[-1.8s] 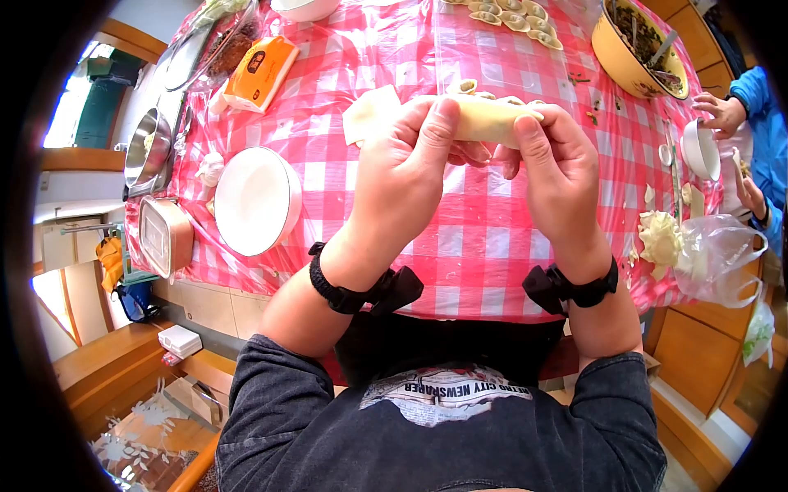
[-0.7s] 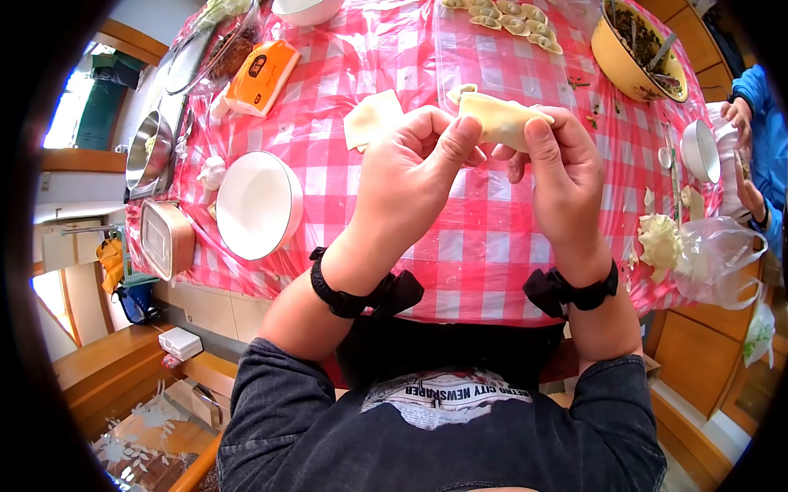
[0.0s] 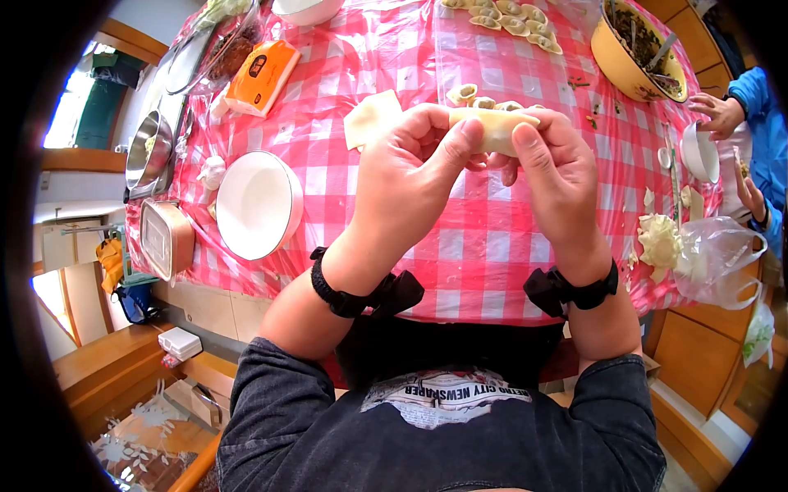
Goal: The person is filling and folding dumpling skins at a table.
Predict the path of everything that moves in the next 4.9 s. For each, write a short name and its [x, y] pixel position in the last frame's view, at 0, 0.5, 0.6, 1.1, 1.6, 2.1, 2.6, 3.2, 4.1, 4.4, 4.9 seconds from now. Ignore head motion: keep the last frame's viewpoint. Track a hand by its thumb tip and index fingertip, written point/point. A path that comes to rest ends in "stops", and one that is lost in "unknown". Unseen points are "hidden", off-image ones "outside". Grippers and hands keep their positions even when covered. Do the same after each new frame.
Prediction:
pale yellow filled dumpling skin: [496, 129] [501, 130] [497, 131] [489, 129] [496, 116] [497, 113] [493, 122] [500, 118] [498, 114] [497, 129] [494, 134]
right hand: [526, 122]/[504, 117] [527, 121]/[504, 120] [526, 121]/[503, 122] [521, 125]/[503, 119] [516, 126]/[503, 122] [524, 124]/[509, 119] [514, 134]/[505, 123] [524, 123]/[508, 111] [523, 126]/[508, 118] [521, 130]/[505, 121] [514, 131]/[502, 129]

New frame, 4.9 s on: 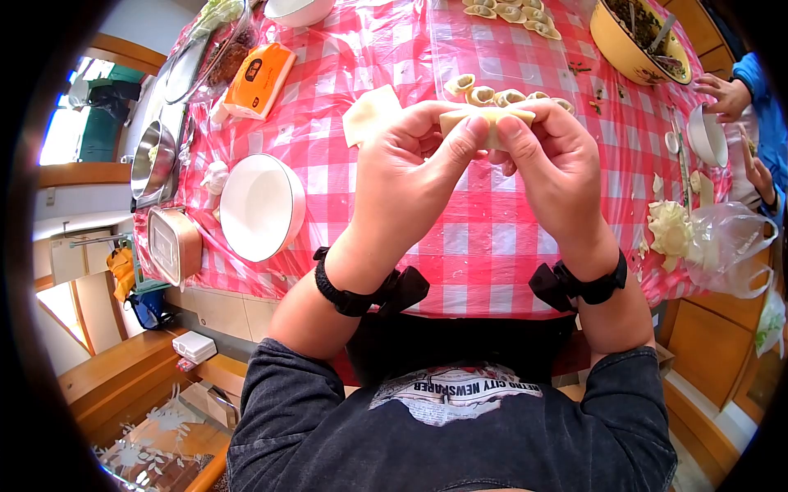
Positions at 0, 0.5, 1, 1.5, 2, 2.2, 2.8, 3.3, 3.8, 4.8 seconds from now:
pale yellow filled dumpling skin: [489, 123] [490, 125] [494, 114] [492, 111] [491, 110] [499, 103] [510, 107] [498, 103] [498, 104] [502, 118]
left hand: [479, 119]/[484, 113] [462, 107]/[478, 109] [467, 110]/[475, 106] [467, 111]/[474, 104] [464, 110]/[471, 101] [461, 107]/[464, 89] [497, 142]/[499, 96] [467, 124]/[468, 100] [469, 124]/[470, 101] [467, 128]/[451, 111]
right hand: [510, 118]/[497, 117] [524, 111]/[503, 112] [530, 107]/[506, 103] [519, 107]/[506, 99] [518, 107]/[502, 101] [531, 100]/[511, 98] [552, 95]/[517, 87] [527, 137]/[526, 84] [527, 135]/[527, 110] [534, 129]/[545, 112]

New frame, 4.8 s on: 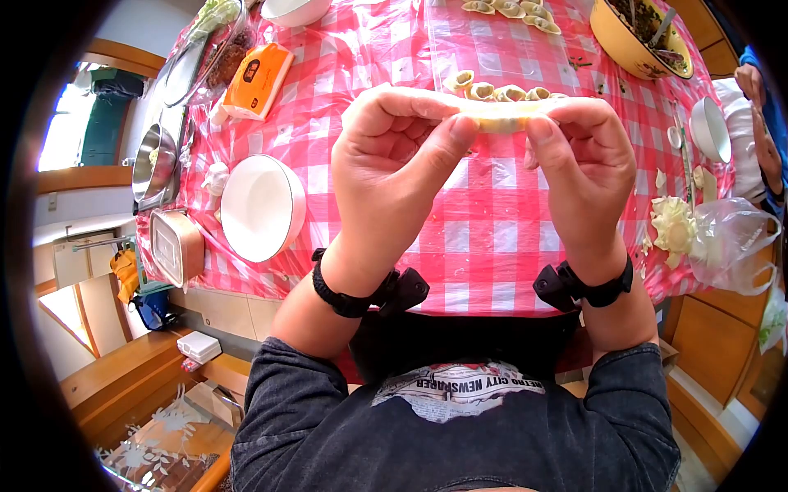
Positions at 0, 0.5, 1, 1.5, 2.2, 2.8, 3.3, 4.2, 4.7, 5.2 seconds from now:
pale yellow filled dumpling skin: [500, 116] [493, 117] [524, 145] [522, 142] [519, 126] [518, 127] [508, 126] [504, 132] [498, 131] [484, 120]
left hand: [464, 126]/[448, 109] [452, 113]/[450, 89] [498, 154]/[514, 106] [511, 177]/[530, 154] [503, 157]/[516, 139] [508, 171]/[518, 148] [498, 162]/[506, 147] [492, 144]/[501, 134] [489, 141]/[496, 130] [475, 128]/[484, 114]
right hand: [533, 126]/[544, 108] [539, 110]/[540, 96] [549, 95]/[531, 88] [531, 102]/[515, 103] [538, 96]/[524, 90] [529, 109]/[523, 96] [517, 126]/[519, 109] [505, 137]/[511, 124] [498, 136]/[498, 124] [493, 145]/[488, 117]

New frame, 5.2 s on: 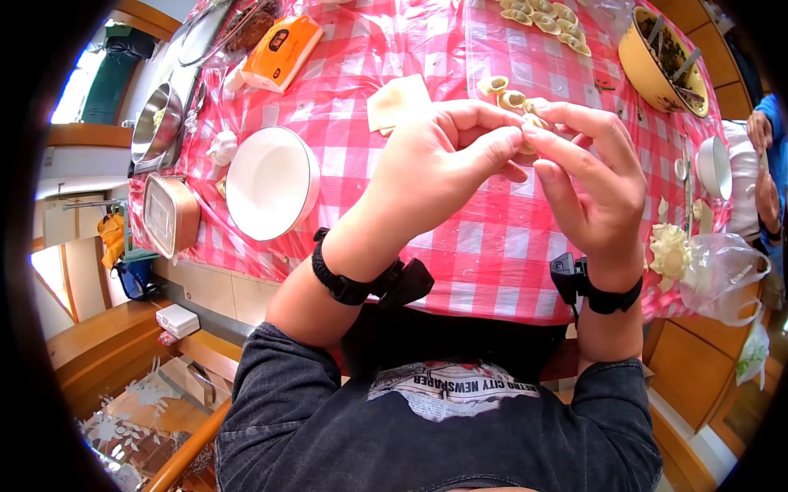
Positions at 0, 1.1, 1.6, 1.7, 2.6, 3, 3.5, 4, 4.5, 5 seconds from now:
pale yellow filled dumpling skin: [531, 129] [529, 123] [530, 119] [530, 119] [532, 119] [527, 120] [529, 123] [527, 120] [526, 117] [517, 110]
left hand: [523, 135]/[528, 123] [518, 127]/[526, 116] [527, 132]/[528, 117] [528, 130]/[527, 118] [518, 123]/[522, 116] [515, 120]/[519, 114] [517, 123]/[519, 120] [513, 120]/[518, 118] [515, 115]/[517, 114] [508, 108]/[510, 112]
right hand: [535, 155]/[537, 128] [543, 155]/[537, 127] [539, 161]/[536, 126] [539, 163]/[535, 127] [549, 132]/[538, 106] [542, 129]/[535, 106] [544, 132]/[536, 112] [545, 132]/[539, 110] [548, 130]/[544, 108] [556, 120]/[551, 100]

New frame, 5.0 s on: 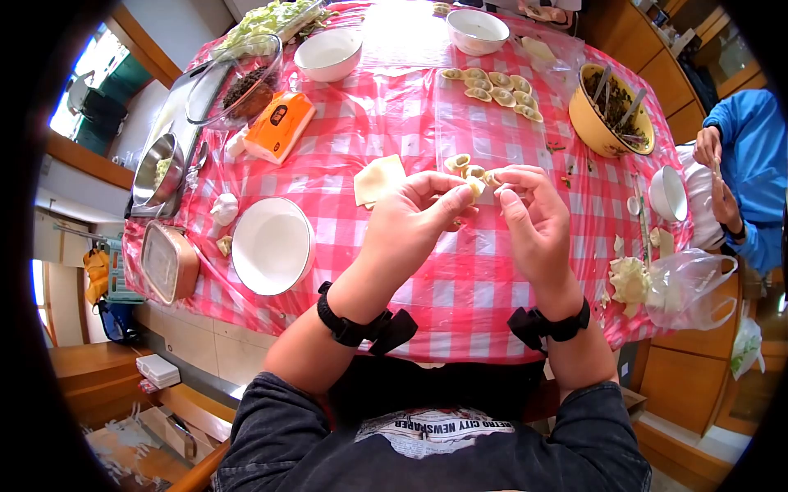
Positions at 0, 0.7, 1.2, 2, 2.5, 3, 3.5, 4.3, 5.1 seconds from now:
pale yellow filled dumpling skin: [474, 187] [472, 183] [473, 189] [473, 199] [479, 186] [475, 182] [470, 179] [462, 174] [474, 174]
left hand: [467, 187]/[469, 188] [465, 183]/[470, 181] [467, 181]/[469, 166] [464, 183]/[469, 184] [470, 179]/[471, 181] [445, 174]/[459, 159] [463, 178]/[470, 178] [457, 180]/[467, 166] [487, 211]/[486, 165]
right hand: [505, 191]/[500, 176] [520, 175]/[517, 157] [340, 244]/[324, 220] [292, 289]/[285, 255] [285, 295]/[302, 259] [270, 230]/[287, 204] [524, 195]/[487, 180] [485, 210]/[474, 178] [504, 225]/[492, 178]

